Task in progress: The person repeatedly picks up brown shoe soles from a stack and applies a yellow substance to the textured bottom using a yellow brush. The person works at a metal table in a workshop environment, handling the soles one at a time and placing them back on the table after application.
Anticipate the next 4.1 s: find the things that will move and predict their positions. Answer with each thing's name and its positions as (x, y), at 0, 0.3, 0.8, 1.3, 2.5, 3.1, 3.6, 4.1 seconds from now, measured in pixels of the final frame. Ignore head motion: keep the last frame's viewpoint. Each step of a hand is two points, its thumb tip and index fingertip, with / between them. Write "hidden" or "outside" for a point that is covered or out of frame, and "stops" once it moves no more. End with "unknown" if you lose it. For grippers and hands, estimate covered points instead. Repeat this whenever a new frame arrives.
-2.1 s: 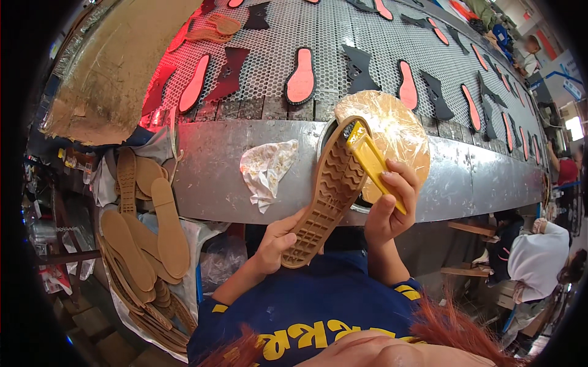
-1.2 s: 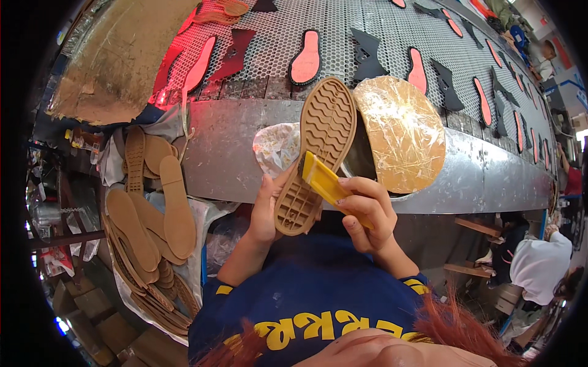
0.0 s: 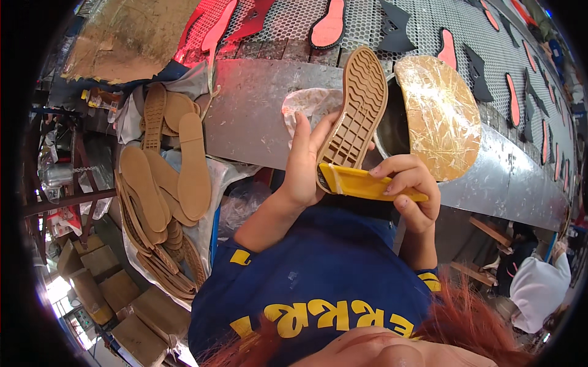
yellow glue brush: (364, 184) (359, 179) (360, 176) (438, 125) (383, 167) (315, 184) (301, 200) (297, 230)
brown shoe sole: (355, 121) (354, 128) (364, 141) (335, 110) (284, 170) (293, 176) (302, 180) (312, 195)
left hand: (292, 111)/(355, 112) (291, 108)/(355, 119) (292, 113)/(367, 134) (292, 127)/(340, 112) (339, 170)/(316, 118) (338, 179)/(313, 120) (351, 171)/(338, 122) (333, 199)/(350, 162)
right hand: (395, 200)/(389, 192) (400, 179)/(390, 173) (398, 162)/(391, 159) (475, 148)/(471, 130) (403, 226)/(400, 188) (324, 248)/(328, 210) (317, 277)/(317, 233) (331, 315)/(319, 276)

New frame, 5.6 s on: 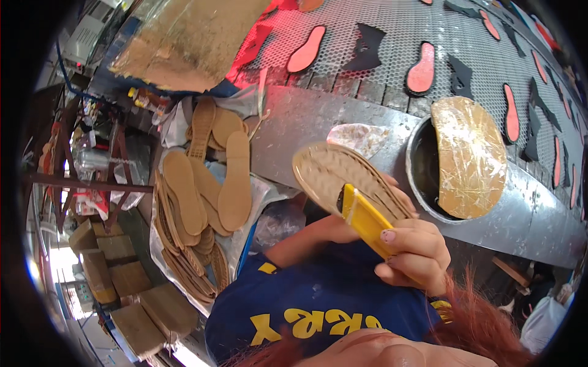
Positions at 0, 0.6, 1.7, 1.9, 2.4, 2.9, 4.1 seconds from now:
yellow glue brush: (369, 221) (410, 164) (432, 157) (396, 191) (373, 220) (363, 244) (456, 174)
brown shoe sole: (354, 186) (367, 188) (373, 191) (365, 189) (368, 178) (362, 174) (334, 13)
left hand: (379, 216)/(400, 194) (332, 190)/(384, 201) (343, 175)/(386, 190) (337, 173)/(374, 184) (344, 152)/(387, 153) (345, 150)/(382, 146) (278, 151)/(258, 137)
right hand: (382, 256)/(392, 257) (407, 185)/(408, 165) (427, 166)/(431, 154) (396, 201)/(397, 187) (382, 224)/(373, 217) (371, 241)/(361, 232) (460, 186)/(465, 174)

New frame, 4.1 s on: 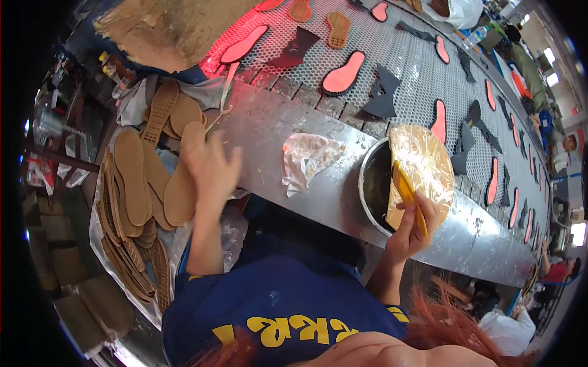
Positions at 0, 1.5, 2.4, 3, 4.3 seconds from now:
yellow glue brush: (408, 194) (399, 197) (394, 194) (374, 198) (339, 244)
brown shoe sole: (184, 176) (284, 133) (353, 199) (351, 201) (339, 180)
left hand: (234, 149)/(216, 131) (268, 158)/(275, 131) (307, 193)/(352, 196) (311, 194)/(350, 196) (314, 151)/(352, 159)
right hand: (410, 205)/(417, 195) (406, 206)/(406, 198) (382, 227)/(399, 208) (374, 226)/(385, 210) (351, 266)/(354, 252)

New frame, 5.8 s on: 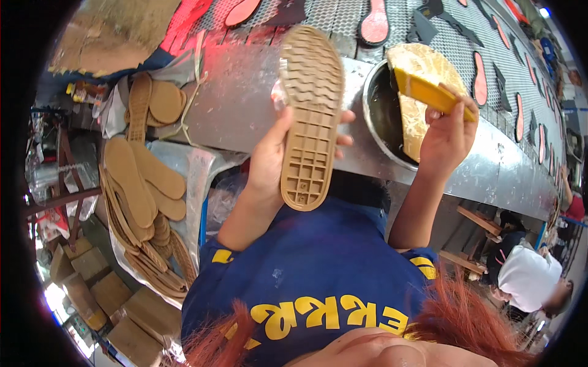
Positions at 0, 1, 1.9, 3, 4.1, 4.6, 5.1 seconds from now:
yellow glue brush: (429, 94) (401, 132) (292, 159) (282, 220) (261, 200) (261, 201) (265, 193)
brown shoe sole: (311, 119) (284, 144) (292, 140) (297, 151) (280, 153) (278, 158) (286, 148)
left hand: (283, 104)/(325, 94) (313, 148)/(300, 87) (316, 141)/(290, 89) (343, 161)/(314, 96) (256, 131)/(320, 99) (269, 138)/(325, 114) (297, 116)/(328, 115)
right hand: (458, 105)/(459, 96) (434, 168)/(422, 144) (303, 246)/(303, 195) (363, 291)/(331, 254) (295, 228)/(286, 251) (300, 225)/(286, 243) (301, 220)/(291, 234)

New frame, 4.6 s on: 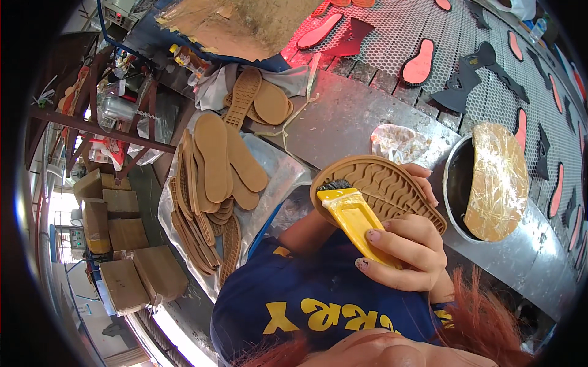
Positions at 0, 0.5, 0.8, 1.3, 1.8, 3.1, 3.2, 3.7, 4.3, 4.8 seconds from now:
yellow glue brush: (355, 221) (360, 216) (373, 199) (380, 201) (453, 164) (430, 173) (397, 185) (403, 186) (456, 179) (490, 208)
brown shoe sole: (377, 193) (378, 186) (379, 183) (370, 168) (367, 162) (382, 180) (377, 173) (384, 174) (377, 175) (419, 12)
left hand: (375, 175)/(421, 171) (395, 164)/(419, 171) (395, 203)/(422, 182) (376, 168)/(408, 156) (352, 143)/(399, 140) (373, 156)/(414, 169) (370, 151)/(410, 156) (378, 149)/(417, 154) (366, 148)/(409, 158) (394, 3)/(405, 4)
right hand: (374, 250)/(365, 258) (376, 246)/(371, 253) (379, 239)/(382, 237) (394, 234)/(389, 226) (458, 187)/(463, 174) (432, 190)/(435, 180) (400, 209)/(402, 200) (413, 201)/(415, 195) (466, 201)/(478, 192) (500, 233)/(509, 230)

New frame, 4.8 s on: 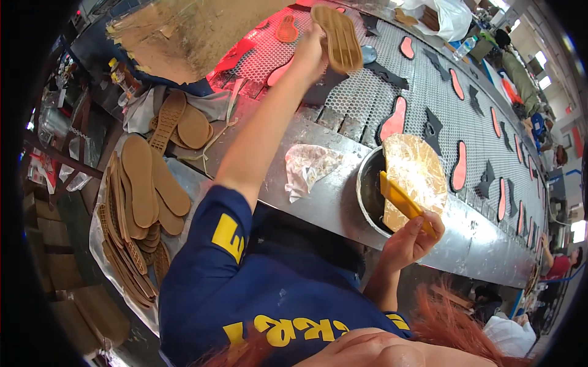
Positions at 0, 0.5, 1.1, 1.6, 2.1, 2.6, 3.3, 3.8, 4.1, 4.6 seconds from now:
yellow glue brush: (403, 202) (397, 198) (388, 191) (372, 195) (379, 194) (387, 189) (377, 187) (348, 216) (335, 234) (334, 241)
brown shoe sole: (337, 39) (313, 35) (313, 35) (313, 35) (313, 35) (313, 35) (313, 35) (313, 35) hidden hidden
brown shoe sole: (140, 180) (140, 180) (151, 175) (192, 125) (305, 176) (340, 185) (351, 196) (343, 195) (334, 189) (331, 187)
left hand: (315, 30)/(327, 31) (268, 117)/(253, 97) (156, 172)/(132, 156) (199, 141)/(176, 114) (283, 154)/(318, 160) (305, 186)/(341, 191) (314, 206)/(342, 202) (301, 176)/(343, 181) (297, 164)/(340, 171) (300, 159)/(339, 169)
right hand: (418, 222)/(427, 217) (413, 215)/(420, 209) (397, 199)/(400, 192) (375, 197)/(376, 190) (391, 202)/(392, 195) (395, 222)/(397, 207) (378, 221)/(386, 207) (354, 242)/(362, 231) (342, 262)/(352, 248) (350, 263)/(356, 254)

